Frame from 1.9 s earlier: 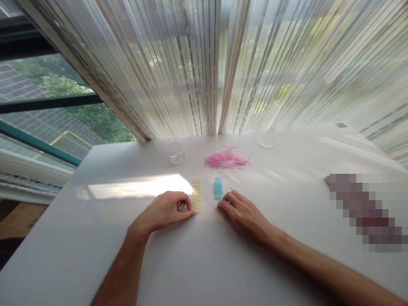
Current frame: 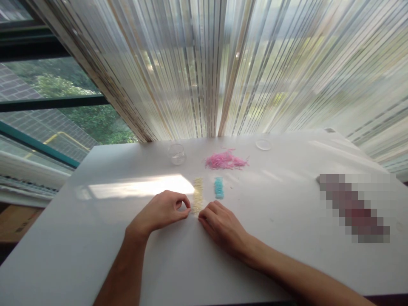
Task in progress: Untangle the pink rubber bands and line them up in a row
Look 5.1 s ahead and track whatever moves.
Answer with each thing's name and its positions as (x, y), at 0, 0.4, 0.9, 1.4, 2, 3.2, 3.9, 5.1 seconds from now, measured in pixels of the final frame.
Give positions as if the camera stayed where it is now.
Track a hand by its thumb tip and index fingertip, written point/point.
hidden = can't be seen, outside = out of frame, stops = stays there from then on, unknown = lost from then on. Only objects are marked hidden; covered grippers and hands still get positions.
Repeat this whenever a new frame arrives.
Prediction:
left hand: (187, 210)/(188, 212) (192, 221)/(188, 221) (193, 214)/(190, 217) (189, 197)/(188, 200) (195, 215)/(187, 218) (194, 212)/(190, 216) (197, 203)/(190, 209) (204, 156)/(203, 158)
right hand: (202, 218)/(202, 222) (205, 218)/(204, 219) (203, 213)/(204, 217) (207, 216)/(204, 215) (200, 214)/(203, 217) (202, 213)/(204, 216) (222, 198)/(221, 202) (250, 164)/(246, 167)

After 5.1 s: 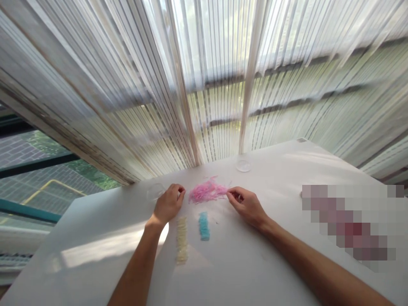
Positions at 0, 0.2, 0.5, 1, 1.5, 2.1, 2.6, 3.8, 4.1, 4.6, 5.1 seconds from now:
blue rubber band: hidden hidden hidden hidden hidden (224, 178) (228, 181) (205, 244) (204, 241) stops
left hand: (184, 192)/(184, 193) (188, 191)/(190, 192) (193, 197)/(193, 190) (196, 197)/(200, 191) (201, 174)/(207, 173) (209, 176)/(215, 177) (193, 191)/(197, 190) (199, 245)/(200, 246) (199, 243)/(200, 244) (195, 228)/(197, 226) (199, 197)/(201, 190)
right hand: (228, 194)/(226, 197) (233, 190)/(230, 191) (233, 186)/(228, 180) (226, 178)/(220, 181) (217, 183)/(215, 185) (227, 180)/(224, 181) (231, 176)/(230, 177) (212, 242)/(210, 245) (210, 239)/(211, 243) (221, 203)/(219, 205) (210, 198)/(209, 196)

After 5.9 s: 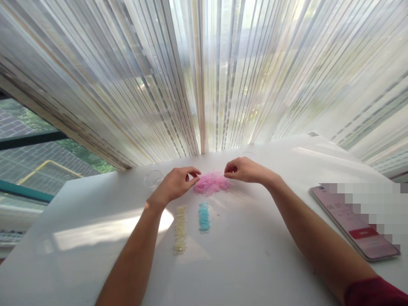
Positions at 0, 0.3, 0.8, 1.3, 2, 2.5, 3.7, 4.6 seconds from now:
left hand: (200, 179)/(201, 176) (198, 180)/(199, 177) (190, 185)/(193, 183) (189, 189)/(189, 192) (195, 186)/(195, 186) (193, 183)/(193, 186) (199, 181)/(199, 181) (205, 180)/(207, 178)
right hand: (228, 176)/(227, 178) (227, 175)/(223, 175) (203, 190)/(201, 180) (209, 183)/(207, 183) (220, 178)/(216, 177) (213, 184)/(211, 185) (210, 179)/(208, 181) (208, 181)/(206, 182)

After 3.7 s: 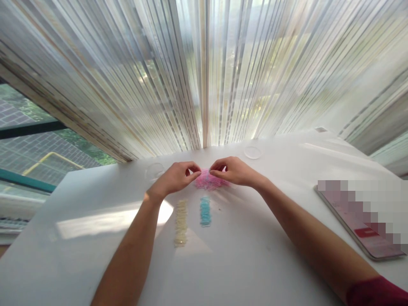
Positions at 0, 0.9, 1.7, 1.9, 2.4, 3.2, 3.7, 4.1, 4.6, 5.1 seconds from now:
blue rubber band: hidden hidden hidden hidden hidden hidden hidden (196, 177) (202, 226) (207, 232)
left hand: (201, 175)/(200, 175) (208, 174)/(209, 173) (206, 173)/(206, 171) (207, 176)/(205, 173) (207, 177)/(207, 176) (196, 184)/(196, 184) (196, 185)/(197, 187) (194, 177)/(193, 178) (197, 227)/(201, 226) (200, 234)/(202, 232)
right hand: (212, 173)/(210, 175) (211, 175)/(208, 177) (214, 171)/(212, 172) (216, 171)/(214, 172) (217, 170)/(215, 172) (217, 171)/(214, 172) (217, 170)/(215, 171) (220, 181)/(219, 184) (225, 206)/(224, 207) (227, 208)/(226, 210)

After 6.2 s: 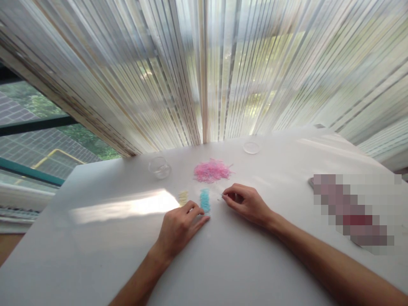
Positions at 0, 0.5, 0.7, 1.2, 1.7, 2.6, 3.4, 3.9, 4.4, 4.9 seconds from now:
left hand: (206, 216)/(202, 215) (202, 213)/(199, 214) (204, 214)/(199, 215) (208, 218)/(211, 214) (200, 217)/(203, 217) (205, 215)/(202, 217) (202, 224)/(202, 220) (201, 218)/(200, 220) stops
right hand: (224, 197)/(223, 199) (224, 197)/(223, 199) (224, 197)/(224, 199) (215, 213)/(214, 216) (225, 209)/(222, 212) (224, 212)/(221, 214) (214, 223)/(212, 221) (219, 220)/(215, 221) (215, 226)/(212, 228) (214, 225)/(208, 224)

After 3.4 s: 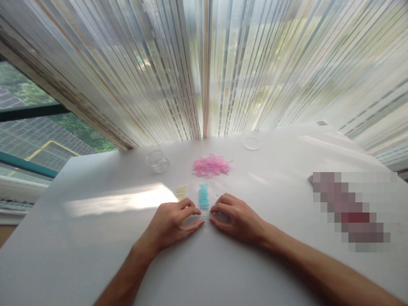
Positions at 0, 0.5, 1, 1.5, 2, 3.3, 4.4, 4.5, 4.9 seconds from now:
left hand: (200, 220)/(200, 215) (200, 214)/(198, 215) (200, 215)/(198, 217) (199, 213)/(198, 214) (199, 212)/(197, 210) (192, 196)/(194, 199) (201, 164)/(205, 163) stops
right hand: (212, 219)/(211, 216) (218, 215)/(213, 217) (214, 222)/(211, 223) (213, 221)/(206, 220) (214, 220)/(207, 218) (237, 176)/(232, 177) (213, 161)/(210, 162) (214, 159)/(211, 160) (227, 156)/(224, 156)

